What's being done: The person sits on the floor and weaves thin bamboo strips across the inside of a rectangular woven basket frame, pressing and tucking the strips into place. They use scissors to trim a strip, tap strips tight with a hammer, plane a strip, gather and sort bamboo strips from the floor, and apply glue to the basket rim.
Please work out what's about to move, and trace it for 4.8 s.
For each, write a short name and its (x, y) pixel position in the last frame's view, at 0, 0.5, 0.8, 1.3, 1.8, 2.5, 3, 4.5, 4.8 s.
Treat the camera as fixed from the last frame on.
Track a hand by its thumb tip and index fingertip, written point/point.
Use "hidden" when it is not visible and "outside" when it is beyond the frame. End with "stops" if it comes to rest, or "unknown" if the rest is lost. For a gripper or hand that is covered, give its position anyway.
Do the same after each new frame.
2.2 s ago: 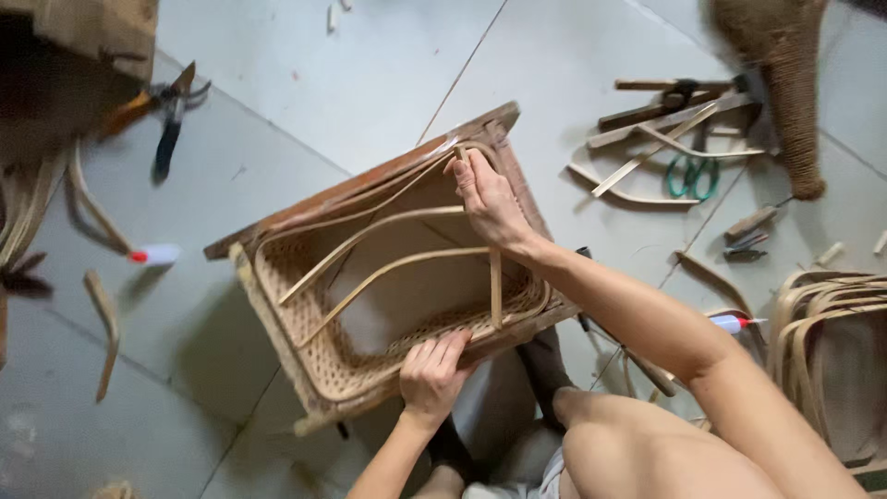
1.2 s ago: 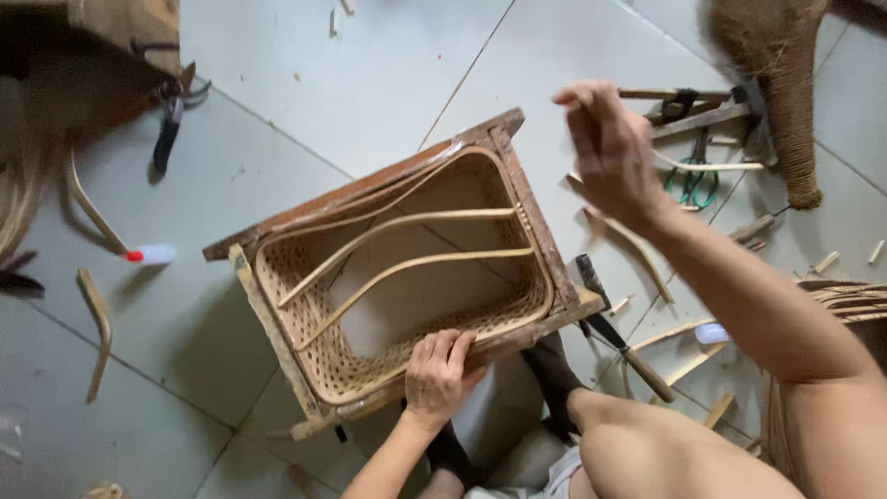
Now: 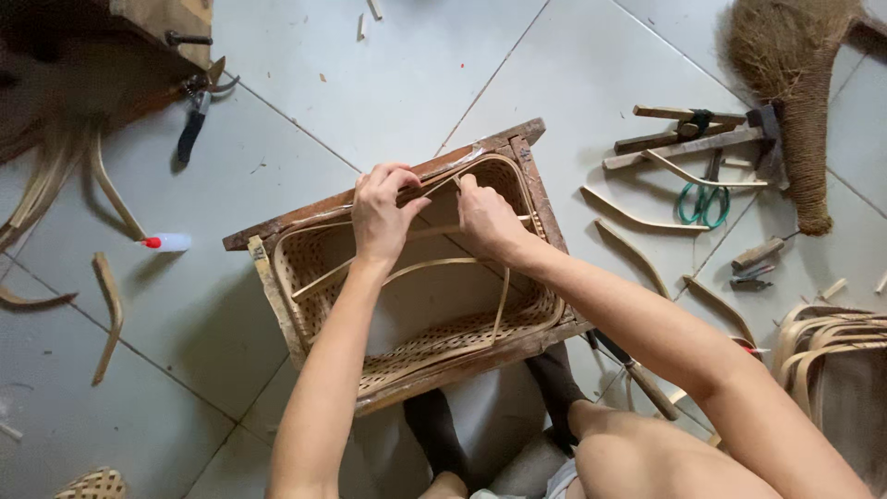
woven basket in wooden frame: (413, 266) (420, 272) (402, 282) (412, 278) (423, 267) stops
green-handled scissors: (705, 194) (705, 194) (705, 194) (705, 194) (697, 222) (505, 160) (490, 155) (494, 156) (483, 158)
curved bamboo strip: (504, 277) (570, 276) (628, 302) (601, 311) stops
left hand: (425, 205)/(413, 187) (411, 212)/(403, 207) (387, 237)/(391, 221) (387, 237)/(387, 214) (403, 229)/(405, 199) (407, 224)/(412, 199) (406, 229)/(412, 203) (412, 230)/(416, 203) (413, 230)/(417, 204)
right hand: (462, 197)/(471, 195) (558, 169)/(545, 163) (593, 217)/(587, 219) (672, 201)/(708, 186) (678, 233)/(695, 219) (503, 175)/(514, 139) (486, 169)/(494, 140) (503, 176)/(500, 131) (493, 163)/(493, 130)

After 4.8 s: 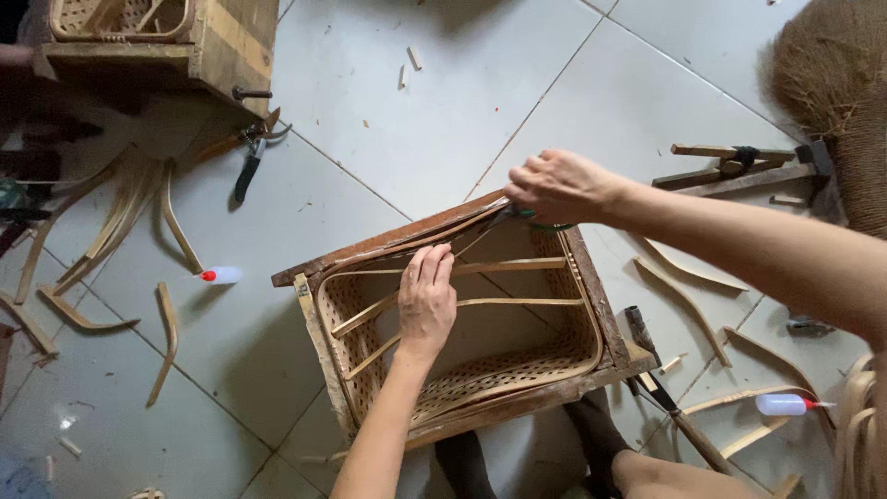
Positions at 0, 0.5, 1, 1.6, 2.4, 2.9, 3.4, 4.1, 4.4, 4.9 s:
green-handled scissors: (516, 213) (503, 216) (501, 218) (493, 220) (478, 226) stops
left hand: (445, 280)/(448, 254) (443, 278)/(446, 252) (442, 279)/(446, 252) (442, 278)/(446, 247) (451, 284)/(450, 270) (461, 286)/(452, 272) (469, 279)/(452, 271) (471, 282)/(450, 275) (476, 281)/(455, 271) (478, 279)/(455, 272)
right hand: (526, 213)/(527, 181) (511, 208)/(509, 191) (509, 213)/(514, 195) (507, 230)/(505, 196) (488, 217)/(484, 194) (491, 227)/(475, 192) (478, 209)/(475, 195) (480, 224)/(477, 190) (489, 228)/(488, 196) (482, 238)/(480, 194)

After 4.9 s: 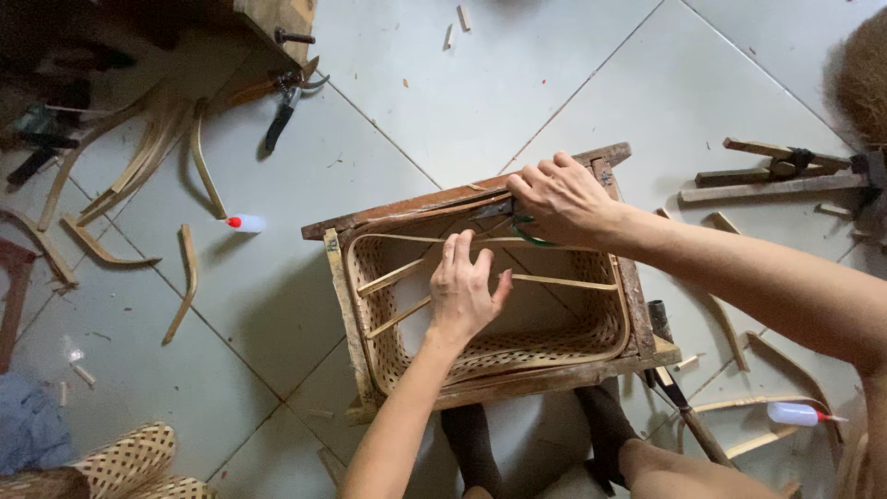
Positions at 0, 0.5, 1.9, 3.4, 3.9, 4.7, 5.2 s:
green-handled scissors: (510, 212) (491, 219) (505, 214) (651, 220) stops
curved bamboo strip: hidden hidden hidden (605, 323) (581, 303) (572, 306) (578, 283)
left hand: (507, 271)/(483, 261) (507, 274)/(483, 261) (482, 246)/(473, 234) (537, 408)/(533, 376) (525, 305)/(528, 299) (498, 215)/(489, 208) (504, 328)/(497, 314)
right hand: (516, 229)/(520, 183) (504, 213)/(494, 177) (503, 200)/(505, 181) (565, 197)/(556, 204) (536, 206)/(538, 209) (527, 236)/(530, 224) (667, 202)/(675, 201)

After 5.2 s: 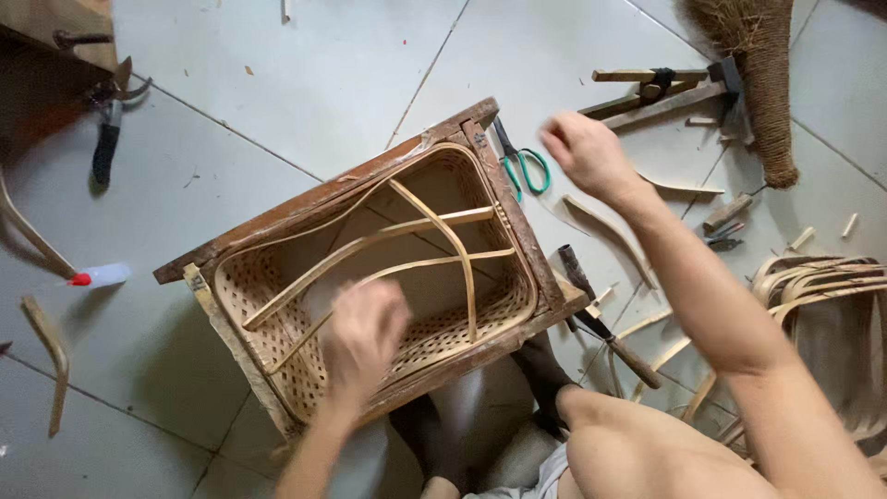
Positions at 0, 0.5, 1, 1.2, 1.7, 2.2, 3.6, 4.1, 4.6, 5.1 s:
woven basket in wooden frame: (377, 284) (381, 272) (380, 279) (383, 278) (395, 273) (397, 271) (391, 274) (400, 287) (395, 277) (397, 274)
curved bamboo strip: (614, 236) (605, 229) (567, 233) (575, 225) stops
curved bamboo strip: (672, 189) (672, 189) (672, 189) (661, 190) (449, 270) (418, 290) (430, 265) stops
left hand: (410, 299)/(400, 288) (434, 383)/(424, 351) (439, 385)/(427, 354) (448, 385)/(435, 353) (463, 373)/(441, 356) (467, 380)/(444, 357) (326, 220)/(319, 211) (316, 228)/(312, 221) (307, 238)/(297, 236) (316, 238)/(306, 231)
right hand: (540, 139)/(547, 136) (584, 84)/(586, 91) (566, 156)/(566, 152) (604, 160)/(618, 146) (469, 155)/(455, 147) (396, 183)/(395, 192) (365, 202)/(337, 167) (414, 200)/(391, 162) (499, 207)/(486, 193) (358, 218)/(338, 203)

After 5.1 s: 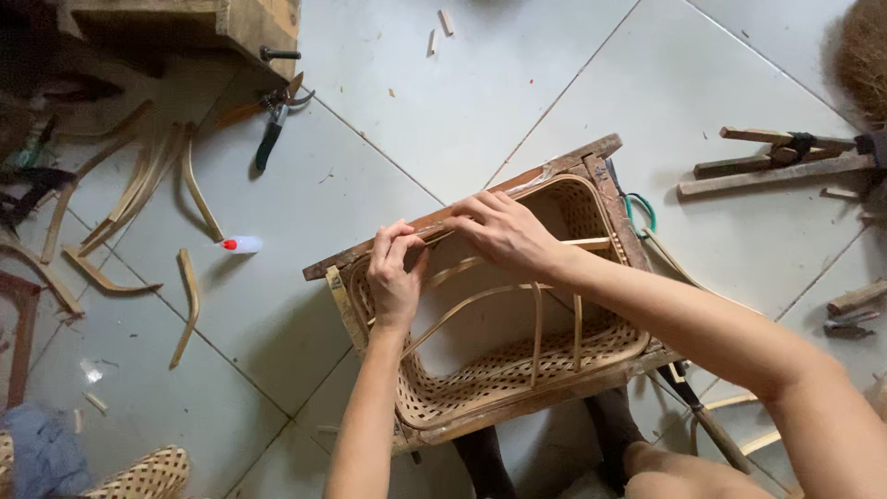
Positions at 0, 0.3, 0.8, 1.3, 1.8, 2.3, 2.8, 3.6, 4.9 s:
woven basket in wooden frame: (492, 298) (496, 297) (496, 296) (491, 312) (438, 311) (485, 295) (497, 285) (496, 288) (497, 318)
curved bamboo strip: hidden hidden hidden hidden (732, 376) (641, 356) (513, 329) (523, 313) (504, 312)
left hand: (423, 250)/(418, 242) (425, 248)/(418, 240) (429, 244)/(420, 241) (417, 268)/(412, 251) (474, 436)/(465, 409) (501, 424)/(492, 394) (521, 414)/(495, 397) (440, 231)/(436, 224) (492, 486)/(491, 454)
right hand: (467, 239)/(452, 222) (449, 234)/(427, 219) (444, 246)/(434, 215) (588, 219)/(580, 207) (759, 355)/(763, 345) (671, 204)/(655, 194) (474, 226)/(474, 223) (482, 243)/(484, 237) (659, 288)/(660, 261)

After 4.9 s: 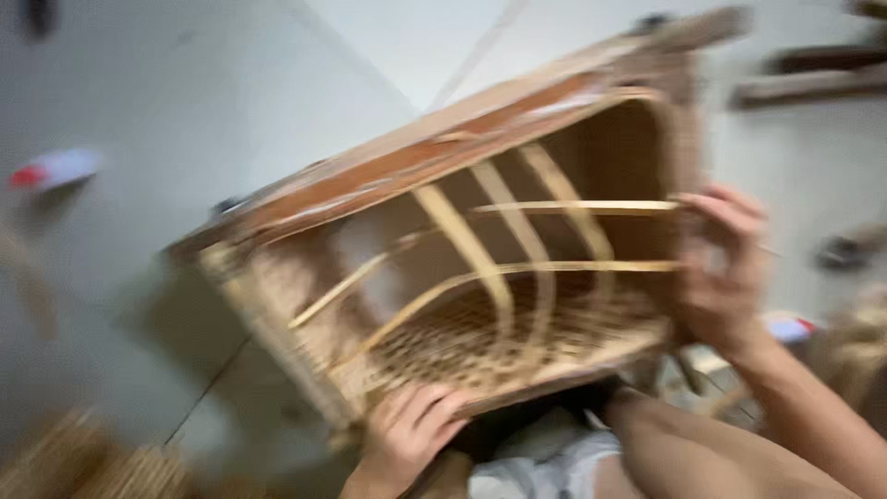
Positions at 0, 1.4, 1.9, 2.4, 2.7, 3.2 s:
woven basket in wooden frame: (464, 249) (394, 222) (451, 229) (479, 215) (487, 211) (492, 211)
curved bamboo strip: hidden (637, 192) (655, 171) (750, 193) (467, 273) (485, 240)
left hand: (456, 425)/(456, 398) (403, 351)/(404, 338) (405, 324)/(410, 315) (326, 171)/(321, 159) (346, 168)/(335, 161) (355, 163)/(343, 155)
right hand: (681, 223)/(695, 190) (601, 269)/(629, 261) (651, 151)/(680, 133) outside (392, 164)/(385, 161) (415, 160)/(425, 165)

